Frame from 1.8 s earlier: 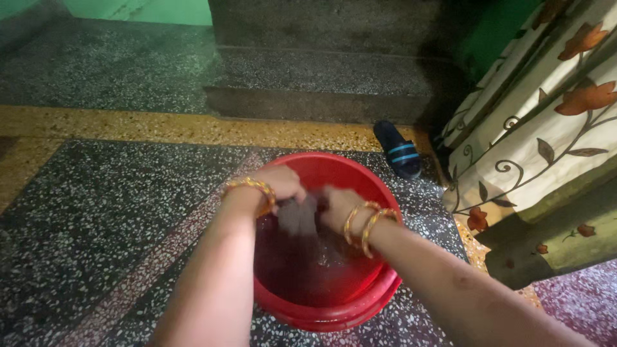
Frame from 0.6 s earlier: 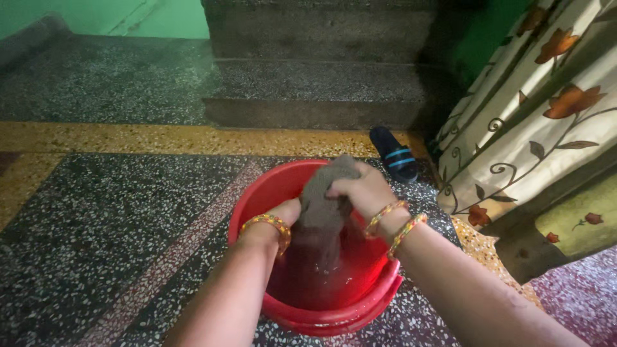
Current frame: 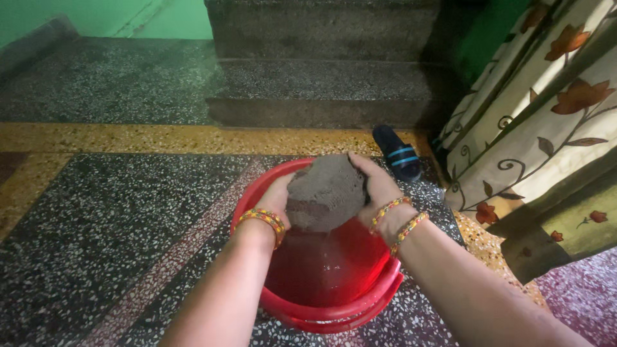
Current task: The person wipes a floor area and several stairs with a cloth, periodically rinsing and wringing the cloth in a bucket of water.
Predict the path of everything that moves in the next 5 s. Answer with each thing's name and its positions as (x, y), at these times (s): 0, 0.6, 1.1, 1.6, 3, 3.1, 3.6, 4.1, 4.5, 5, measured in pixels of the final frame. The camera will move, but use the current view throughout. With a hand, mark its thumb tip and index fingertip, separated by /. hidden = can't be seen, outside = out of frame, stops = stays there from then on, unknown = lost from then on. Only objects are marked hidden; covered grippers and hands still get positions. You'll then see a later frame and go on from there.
grey-brown cleaning cloth: (327, 192) (335, 211) (330, 199) (334, 182) (392, 113) (398, 104) outside hidden hidden hidden
left hand: (301, 171)/(320, 176) (329, 190)/(330, 182) (327, 182)/(326, 170) (310, 151)/(337, 151) (364, 113)/(367, 95) (372, 105)/(371, 87) outside unknown
right hand: (351, 153)/(338, 159) (336, 177)/(325, 184) (343, 166)/(336, 174) (351, 151)/(347, 149) (427, 99)/(397, 95) (433, 96)/(403, 96) outside outside unknown

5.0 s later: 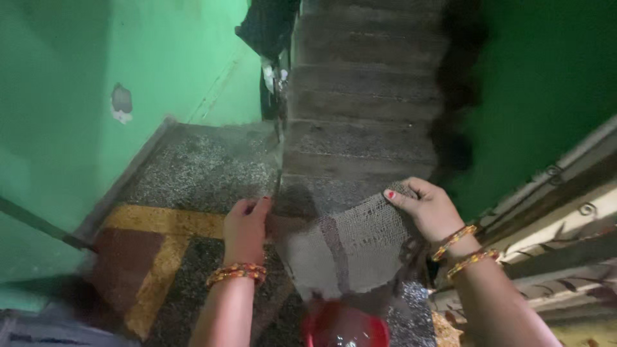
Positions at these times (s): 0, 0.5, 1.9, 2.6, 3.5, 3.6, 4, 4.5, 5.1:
grey-brown cleaning cloth: (342, 249) (225, 161) (130, 21) outside outside outside outside outside (175, 7)
left hand: (266, 199)/(264, 210) (171, 146)/(172, 159) outside/(119, 5) outside outside outside outside outside outside/(203, 2)
right hand: (389, 193)/(396, 195) (277, 107)/(290, 119) outside outside outside outside outside outside (156, 4)/(159, 9)

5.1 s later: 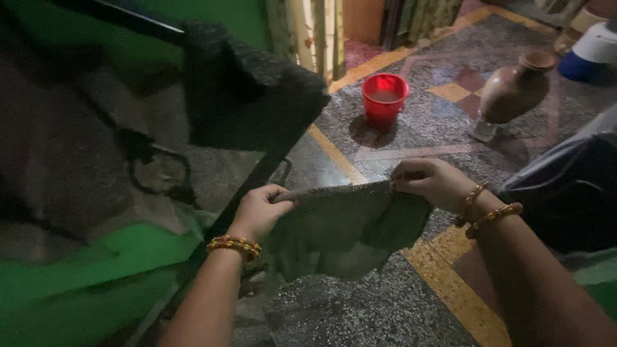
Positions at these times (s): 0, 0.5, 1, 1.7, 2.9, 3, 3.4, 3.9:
grey-brown cleaning cloth: (342, 229) (394, 210) (386, 217) (401, 220) (394, 273) (392, 272) (383, 261) (366, 254)
left hand: (293, 203)/(290, 199) (341, 187)/(340, 181) (350, 187)/(353, 182) (373, 196)/(375, 191) (333, 274)/(324, 252) stops
right hand: (397, 187)/(395, 183) (444, 193)/(442, 191) (438, 220)/(438, 219) (449, 222)/(449, 218) (418, 288)/(424, 280) (410, 284)/(420, 276) (356, 249)/(367, 236) (371, 242)/(375, 232)

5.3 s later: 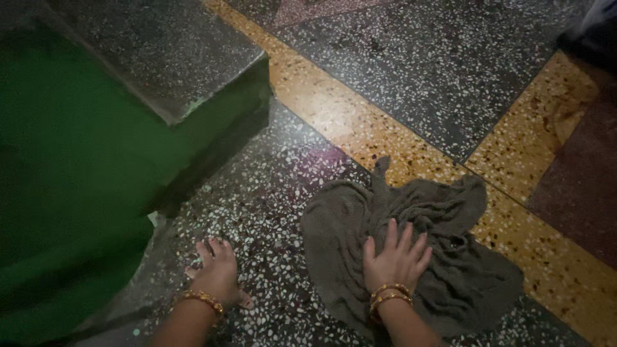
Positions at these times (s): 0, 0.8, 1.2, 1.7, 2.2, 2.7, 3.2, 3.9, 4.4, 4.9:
grey-brown cleaning cloth: (410, 251) (405, 250) (332, 314) outside outside outside outside (267, 340) (203, 289) outside
left hand: (251, 308)/(223, 241) (251, 309)/(225, 241) (248, 292)/(230, 235) (256, 308)/(229, 239) (257, 306)/(232, 240) (252, 308)/(229, 241) (170, 336)/(148, 301) outside/(129, 316) (160, 341)/(131, 311) (159, 335)/(129, 307)
right hand: (371, 240)/(397, 221) (367, 244)/(395, 225) outside/(294, 303) outside outside outside outside (206, 305)/(233, 278) (217, 301)/(231, 267) outside

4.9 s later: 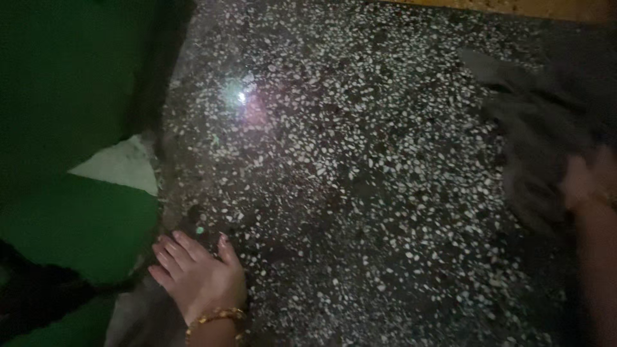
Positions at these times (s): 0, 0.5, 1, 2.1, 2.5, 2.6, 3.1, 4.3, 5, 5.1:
grey-brown cleaning cloth: (550, 135) (508, 291) (347, 249) (371, 319) (409, 278) (464, 284) (575, 304) (460, 288) (378, 314) (370, 313)
left hand: (221, 239)/(173, 234) (224, 234)/(175, 229) (221, 234)/(172, 228) (225, 225)/(180, 219) (232, 245)/(189, 230) (238, 258)/(194, 243) (247, 285)/(197, 282) (255, 289)/(205, 284) (261, 321)/(220, 297) (223, 332)/(181, 333)
right hand: (564, 162)/(586, 149) (428, 288)/(446, 266) (341, 249)/(343, 214) (275, 329)/(290, 284) (412, 276)/(428, 242) (475, 281)/(497, 251) (588, 318)/outside (484, 300)/(511, 269) (345, 330)/(356, 290) (344, 328)/(356, 286)

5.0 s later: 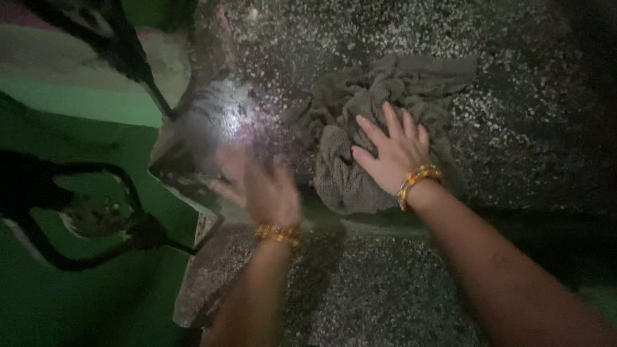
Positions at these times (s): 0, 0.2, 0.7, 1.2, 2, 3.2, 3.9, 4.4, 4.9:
grey-brown cleaning cloth: (381, 130) (375, 133) (369, 133) (248, 145) (246, 213) (439, 297) (398, 323) (437, 285) (318, 282)
left hand: (280, 164)/(242, 151) (242, 207)/(202, 214) (298, 277)/(238, 253) (297, 281)/(236, 257) (279, 263)/(236, 247) (296, 297)/(259, 280) (294, 296)/(260, 278) (296, 298)/(261, 280) (276, 304)/(259, 276)
right hand: (355, 152)/(361, 117) (354, 150)/(360, 116) (343, 132)/(353, 97) (241, 200)/(203, 182) (257, 266)/(253, 242) (426, 329)/(433, 301) (450, 295)/(449, 272) (408, 264)/(435, 251) (303, 296)/(301, 265)

